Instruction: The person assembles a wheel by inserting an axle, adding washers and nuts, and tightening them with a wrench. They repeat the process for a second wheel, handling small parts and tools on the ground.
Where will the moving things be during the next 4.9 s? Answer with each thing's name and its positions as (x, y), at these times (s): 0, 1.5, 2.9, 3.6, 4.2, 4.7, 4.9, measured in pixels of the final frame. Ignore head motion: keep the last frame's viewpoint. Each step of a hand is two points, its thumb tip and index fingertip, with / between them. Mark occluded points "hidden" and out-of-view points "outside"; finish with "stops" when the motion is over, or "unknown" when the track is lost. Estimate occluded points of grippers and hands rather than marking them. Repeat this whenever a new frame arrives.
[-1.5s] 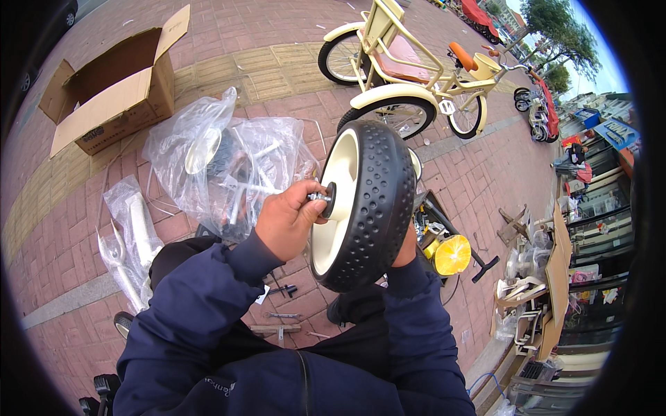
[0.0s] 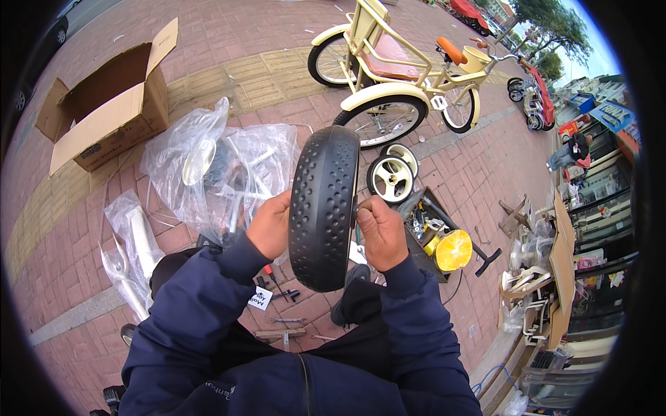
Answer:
black tire wheel with cream hub and axle: (325, 208) (351, 211) (359, 214) (355, 214) (355, 206) (346, 205) (306, 206)
left hand: (309, 207)/(317, 203) (297, 195)/(314, 199) (305, 194)/(324, 208) (304, 192)/(321, 202) (313, 204)/(319, 207) (312, 201)/(318, 201) (300, 211)/(307, 199)
right hand: (359, 210)/(360, 217) (378, 202)/(370, 218) (384, 204)/(362, 201) (368, 211)/(362, 207) (382, 197)/(371, 211) (371, 199)/(362, 215) (350, 205)/(345, 220)

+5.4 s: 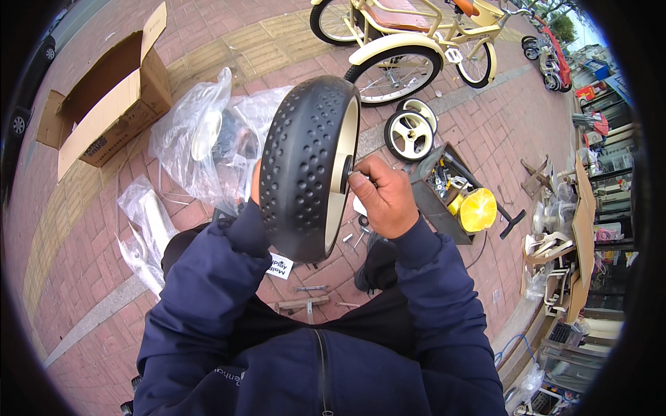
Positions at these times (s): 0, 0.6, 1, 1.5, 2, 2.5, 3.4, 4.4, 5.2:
black tire wheel with cream hub and axle: (310, 168) (307, 160) (364, 132) (334, 128) (336, 171) (346, 166) (410, 161) (387, 196) (363, 217)
cream fork in plastic wrap: (153, 219) (153, 219) (153, 219) (153, 219) (164, 242) (112, 218) (311, 273) (326, 254) (326, 277)
left hand: (303, 167)/(310, 158) (304, 155)/(311, 157) (317, 137)/(337, 148) (296, 131)/(314, 143) (207, 263)/(207, 257) (88, 199)/(87, 204) (280, 170)/(285, 202) (332, 211)/(324, 207) (329, 227)/(326, 214)
right hand: (355, 176)/(355, 176) (369, 173)/(366, 173) (403, 165)/(385, 150) (348, 218)/(362, 159) (359, 202)/(360, 177) (374, 195)/(370, 171) (426, 161)/(415, 150) (420, 263)/(404, 204) (387, 252)/(376, 225)

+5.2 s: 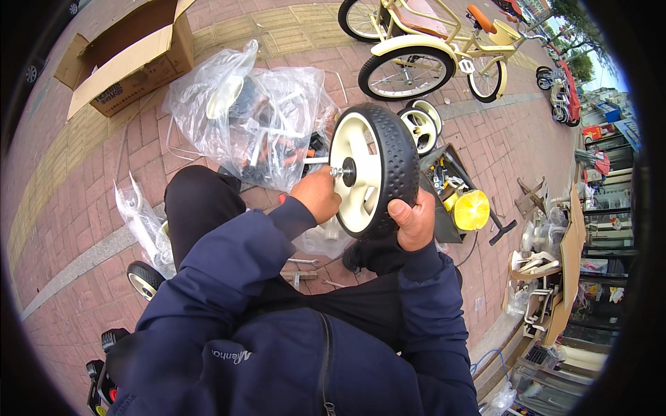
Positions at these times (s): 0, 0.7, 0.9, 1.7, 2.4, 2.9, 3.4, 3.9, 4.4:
black tire wheel with cream hub and axle: (373, 171) (374, 169) (374, 170) (371, 170) (348, 169) (347, 172) (319, 164) stops
cream fork in plastic wrap: (328, 229) (330, 227) (330, 226) (328, 229) (329, 235) (343, 239) (348, 210) (353, 228) (357, 230)
left hand: (332, 192)/(331, 181) (336, 191)/(330, 179) (340, 182)/(336, 162) (336, 181)/(331, 161) (312, 169)/(316, 149) (324, 170)/(324, 150) (314, 176)/(314, 151) (315, 174)/(308, 147) (312, 178)/(315, 158)
right hand: (392, 202)/(382, 184) (388, 188)/(379, 180) (388, 186)/(379, 178) (383, 188)/(375, 179) (380, 179)/(368, 181) (377, 173)/(360, 167) (357, 194)/(362, 183) (336, 195)/(347, 192) (347, 193)/(349, 190)

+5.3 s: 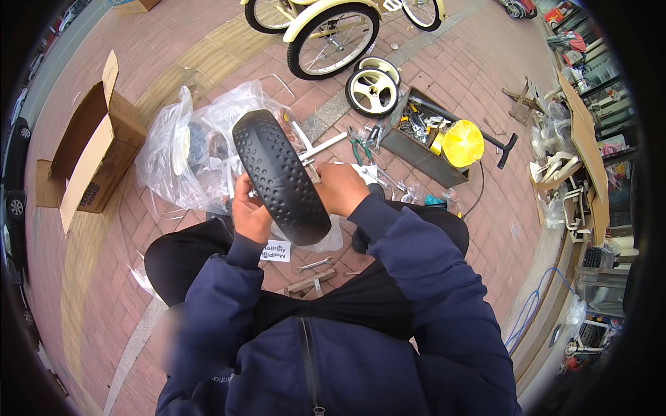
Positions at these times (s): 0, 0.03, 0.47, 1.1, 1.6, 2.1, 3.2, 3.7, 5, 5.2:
black tire wheel with cream hub and axle: (281, 178) (283, 177) (300, 171) (286, 175) (277, 178) (289, 178) (328, 172) (326, 172) (315, 173) (318, 174)
cream fork in plastic wrap: (329, 233) (330, 234) (299, 234) (313, 244) (325, 229) (331, 212) (311, 241) (311, 242) (297, 227) (300, 228)
left hand: (282, 195)/(264, 170) (284, 195)/(266, 170) (293, 192)/(272, 167) (283, 191)/(267, 166) (279, 192)/(265, 168) (288, 197)/(274, 167) (279, 175)/(296, 185) (283, 177)/(297, 186) (264, 171)/(289, 179) (273, 173)/(296, 189)
right hand: (317, 186)/(323, 182) (318, 186)/(324, 182) (316, 189)/(331, 180) (314, 182)/(327, 182) (312, 181)/(323, 186) (317, 165)/(316, 179) (341, 162)/(331, 167) (334, 169)/(332, 164) (330, 164)/(329, 169) (332, 165)/(329, 172)

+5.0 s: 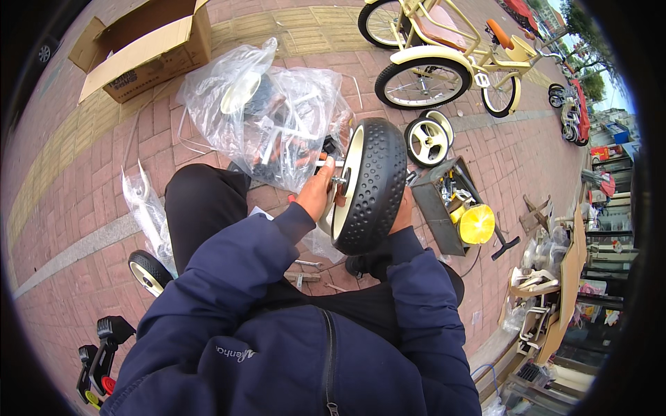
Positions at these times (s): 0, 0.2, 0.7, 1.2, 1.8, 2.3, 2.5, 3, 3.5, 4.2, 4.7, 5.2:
black tire wheel with cream hub and axle: (369, 186) (371, 188) (370, 192) (325, 183) (324, 184) (322, 186) (323, 188) (324, 187) (321, 181) (331, 179) (323, 171) (329, 176)
cream fork in plastic wrap: (328, 224) (329, 226) (331, 229) (346, 226) (341, 229) (337, 232) (337, 233) (339, 231) (334, 229) (341, 226) stops
silver axle nut: hidden hidden hidden (357, 195) (355, 198) (352, 206) (351, 206) (354, 202) (353, 204) (393, 197) (383, 201) (387, 198)
left hand: (329, 160)/(344, 179) (333, 165)/(344, 190) (331, 170)/(341, 192) (323, 182)/(332, 187) (319, 181)/(330, 188) (314, 177)/(326, 183) (313, 177)/(325, 183) (324, 170)/(336, 175) (320, 158)/(334, 163) (329, 155)/(343, 159) (317, 150)/(332, 153) (316, 156)/(332, 158)
right hand: (386, 186)/(380, 189) (387, 188)/(377, 191) (392, 185)/(380, 195) (372, 185)/(344, 194) (368, 196)/(345, 209) (363, 208)/(341, 216) (360, 206)/(342, 218) (363, 197)/(351, 208) (365, 190)/(346, 207) (385, 202)/(381, 186) (378, 206)/(373, 190) (385, 204)/(379, 187)

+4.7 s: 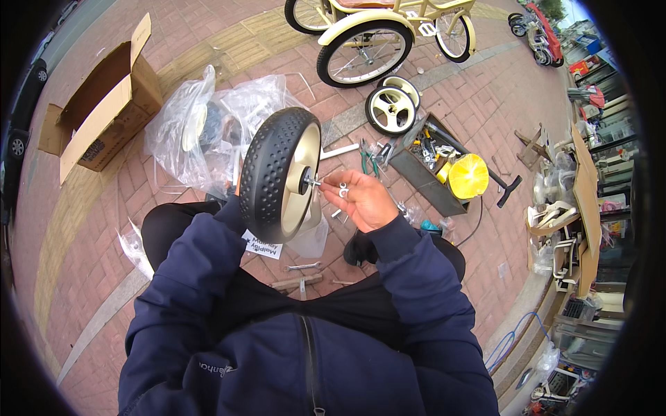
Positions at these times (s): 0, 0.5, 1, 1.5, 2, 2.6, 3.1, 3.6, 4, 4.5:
silver tabbed washer: (343, 192) (348, 189) (344, 184) (321, 187) (318, 187) (316, 189) (314, 185) (315, 184) hidden hidden
silver axle nut: (343, 186) (346, 182) hidden hidden hidden hidden hidden hidden (338, 184) (327, 182)
right hand: (340, 192)/(330, 178) (346, 189)/(334, 173) (342, 184)/(330, 176) (328, 188)/(320, 182) (326, 192)/(320, 184) (320, 197)/(328, 192) (322, 194)/(327, 191) (326, 191)/(329, 186) (334, 189)/(328, 179) (327, 188)/(325, 178)

